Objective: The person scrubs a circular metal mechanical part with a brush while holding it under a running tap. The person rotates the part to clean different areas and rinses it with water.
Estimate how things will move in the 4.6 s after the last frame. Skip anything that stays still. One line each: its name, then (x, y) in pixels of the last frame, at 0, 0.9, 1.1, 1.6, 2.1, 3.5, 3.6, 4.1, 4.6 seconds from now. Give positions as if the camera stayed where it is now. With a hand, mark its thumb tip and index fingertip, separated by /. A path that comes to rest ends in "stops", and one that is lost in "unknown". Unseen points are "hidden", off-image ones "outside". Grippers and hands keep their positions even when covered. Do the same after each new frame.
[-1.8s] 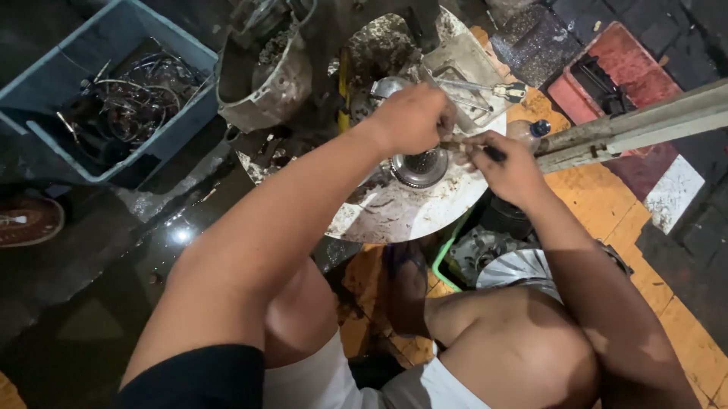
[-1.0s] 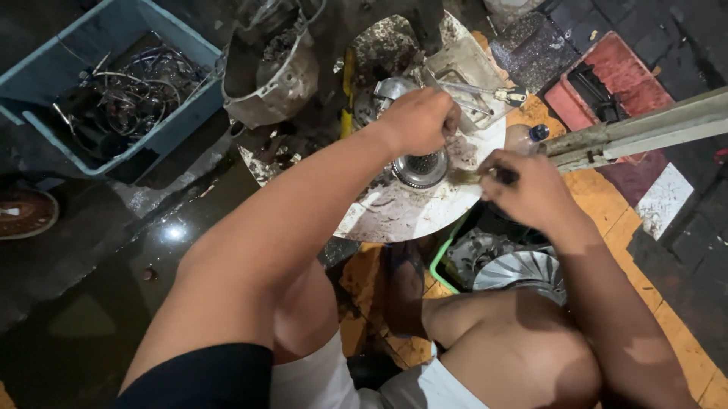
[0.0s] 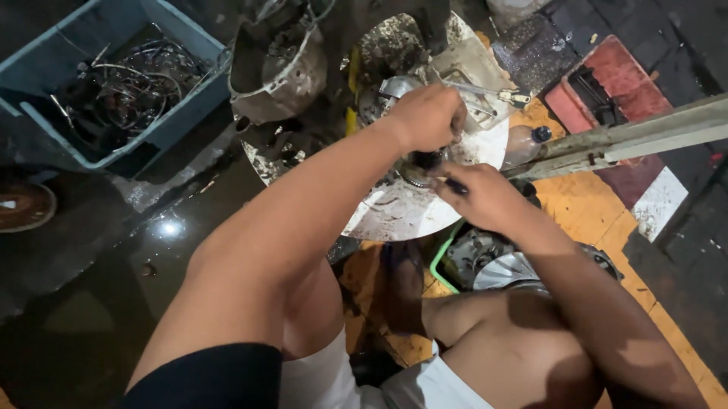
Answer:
small black-handled paintbrush: (441, 181) (495, 164) (489, 142) (475, 123) (491, 140) (459, 188) (457, 177) (468, 185) (487, 152)
left hand: (457, 137)/(458, 137) (459, 136)/(454, 138) (464, 137)/(456, 135) (452, 134)/(454, 137) (453, 134)/(454, 134) (460, 140)/(457, 137) (459, 139)/(455, 139) (455, 136)/(454, 135) (442, 147)/(437, 145)
right hand: (431, 188)/(431, 180) (495, 165)/(489, 162) (493, 141)/(493, 141) (466, 125)/(462, 123) (483, 146)/(482, 140) (462, 199)/(463, 191) (456, 185)/(458, 172) (481, 196)/(481, 190) (495, 170)/(492, 157)

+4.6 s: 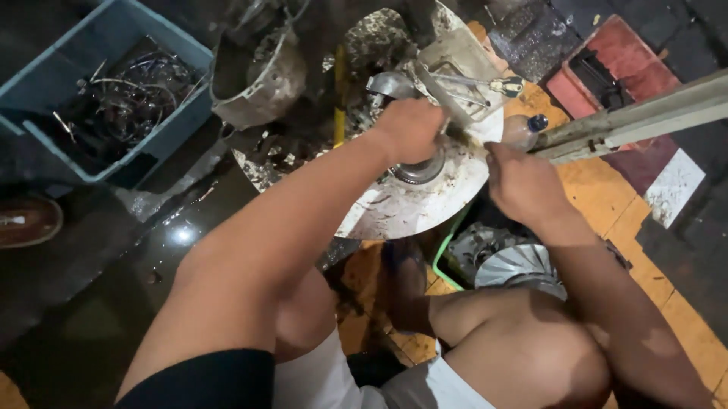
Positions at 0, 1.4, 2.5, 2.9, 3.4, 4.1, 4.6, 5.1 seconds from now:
round toothed metal gear: (419, 165) (423, 163) (433, 168) (436, 160) (435, 152) (438, 142) (442, 140) (438, 135)
small black-handled paintbrush: (478, 145) (457, 146) (460, 188) stops
left hand: (431, 143)/(427, 141) (438, 117)/(420, 128) (450, 120)/(433, 138) (448, 116)/(426, 128) (432, 124)/(422, 121) (433, 125)/(426, 110) (435, 122)/(429, 106) (434, 119)/(426, 105)
right hand: (487, 163)/(484, 151) (460, 182)/(463, 163) (454, 149)/(456, 149) (465, 135)/(461, 142) (464, 133)/(458, 144) (465, 138)/(467, 130) (495, 165)/(545, 135) (498, 154)/(550, 136)

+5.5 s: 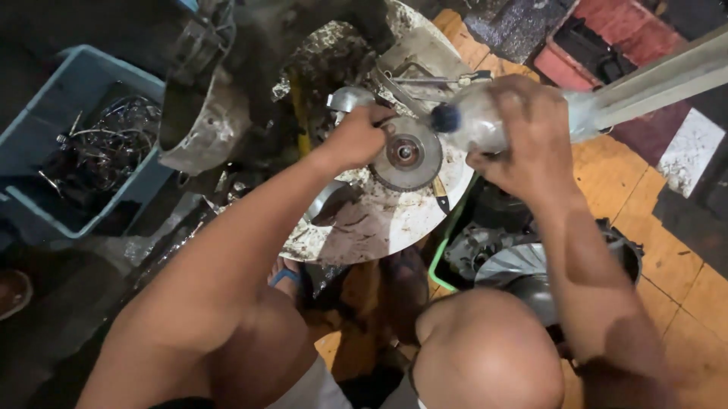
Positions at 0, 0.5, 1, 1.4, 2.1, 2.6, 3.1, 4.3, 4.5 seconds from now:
round toothed metal gear: (406, 155) (415, 160) (420, 166) (404, 159) (404, 158) (401, 155) (404, 153) (416, 160) (416, 153)
small black-handled paintbrush: (440, 194) (440, 194) (440, 194) (440, 194) (440, 194) (440, 194) (440, 194) (448, 114) (451, 125)
clear plastic bottle with blue cap: (518, 118) (557, 89) (549, 93) (529, 146) (544, 122) (516, 112) (469, 155) stops
left hand: (385, 129)/(396, 114) (397, 135)/(409, 132) (410, 145)/(411, 142) (379, 147)/(396, 136) (373, 145)/(394, 116) (371, 141)/(386, 120) (384, 136)/(388, 122) (393, 144)/(396, 131) (391, 143)/(395, 131)
right hand: (468, 142)/(493, 95) (481, 119)/(436, 104) (482, 125)/(430, 100) (499, 134)/(449, 103) (542, 100)/(635, 56) (505, 113)/(566, 86) (500, 160)/(515, 154) (448, 106)/(468, 90) (446, 130)/(448, 128)

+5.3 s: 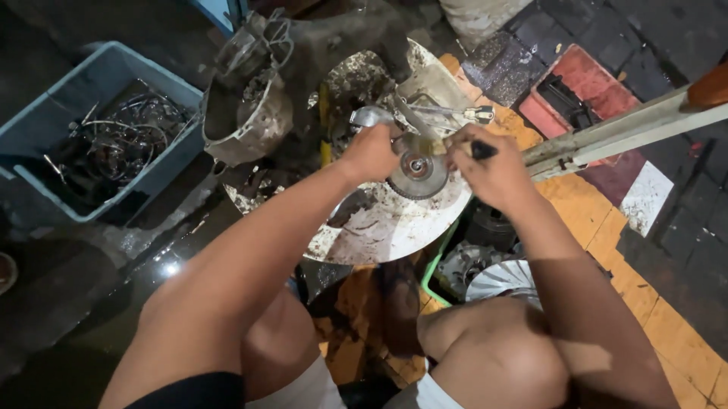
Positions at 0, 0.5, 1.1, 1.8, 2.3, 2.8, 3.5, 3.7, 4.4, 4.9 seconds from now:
small black-handled paintbrush: (453, 148) (448, 155) (441, 150) (443, 183) (452, 174) (465, 176) (473, 168) (464, 162) (464, 175) (479, 153)
right hand: (451, 153)/(445, 150) (441, 152)/(439, 156) (432, 150)/(432, 154) (422, 186)/(423, 187) (441, 179)/(442, 175) (460, 181)/(458, 176) (465, 174)/(466, 166) (456, 158)/(453, 160) (456, 182)/(457, 180) (475, 159)/(470, 157)

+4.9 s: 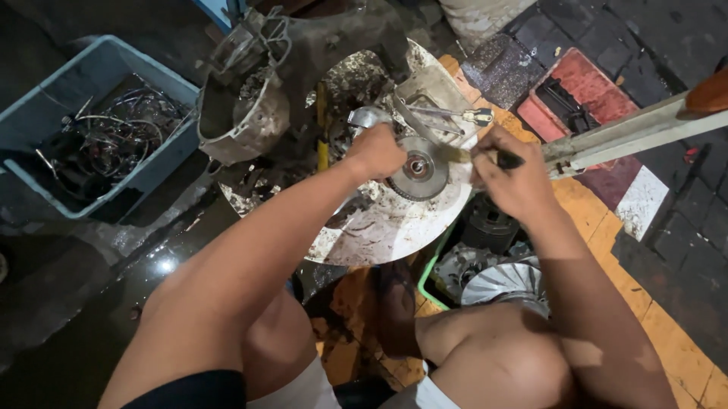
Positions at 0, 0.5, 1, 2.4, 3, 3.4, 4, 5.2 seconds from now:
small black-handled paintbrush: (478, 156) (462, 151) (474, 178) (478, 155) (479, 153) (476, 153) (468, 151) (463, 155)
right hand: (473, 162)/(468, 160) (455, 156)/(455, 154) (473, 179)/(470, 186) (471, 155)/(466, 157) (470, 151)/(468, 154) (473, 155)/(472, 155) (462, 157)/(462, 155) (464, 155)/(461, 154)

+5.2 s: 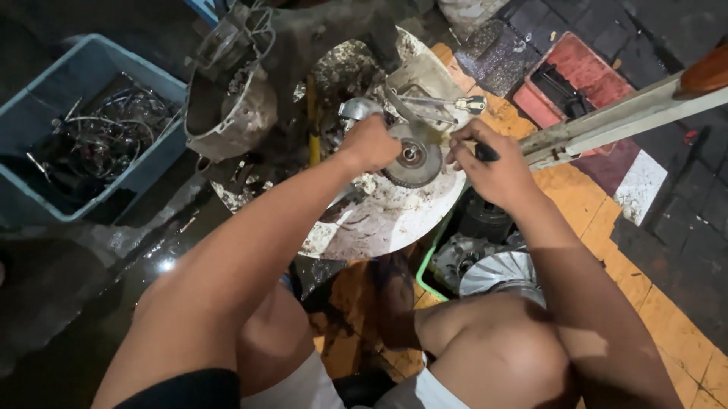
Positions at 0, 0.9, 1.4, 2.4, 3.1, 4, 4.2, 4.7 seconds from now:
small black-handled paintbrush: (455, 143) (468, 159) (481, 151) (449, 168) (486, 157) (460, 138) (458, 140) (466, 136)
left hand: (395, 135)/(382, 130) (400, 141)/(385, 136) (398, 142)/(386, 132) (404, 143)/(392, 132) (407, 144)/(390, 132) (394, 146)/(392, 130) (402, 162)/(399, 144) (399, 160)/(394, 134)
right hand: (455, 143)/(453, 142) (463, 154)/(460, 159) (478, 146)/(471, 153) (439, 171)/(439, 172) (483, 150)/(478, 156) (457, 137)/(452, 138) (454, 139)/(449, 139) (462, 137)/(458, 142)

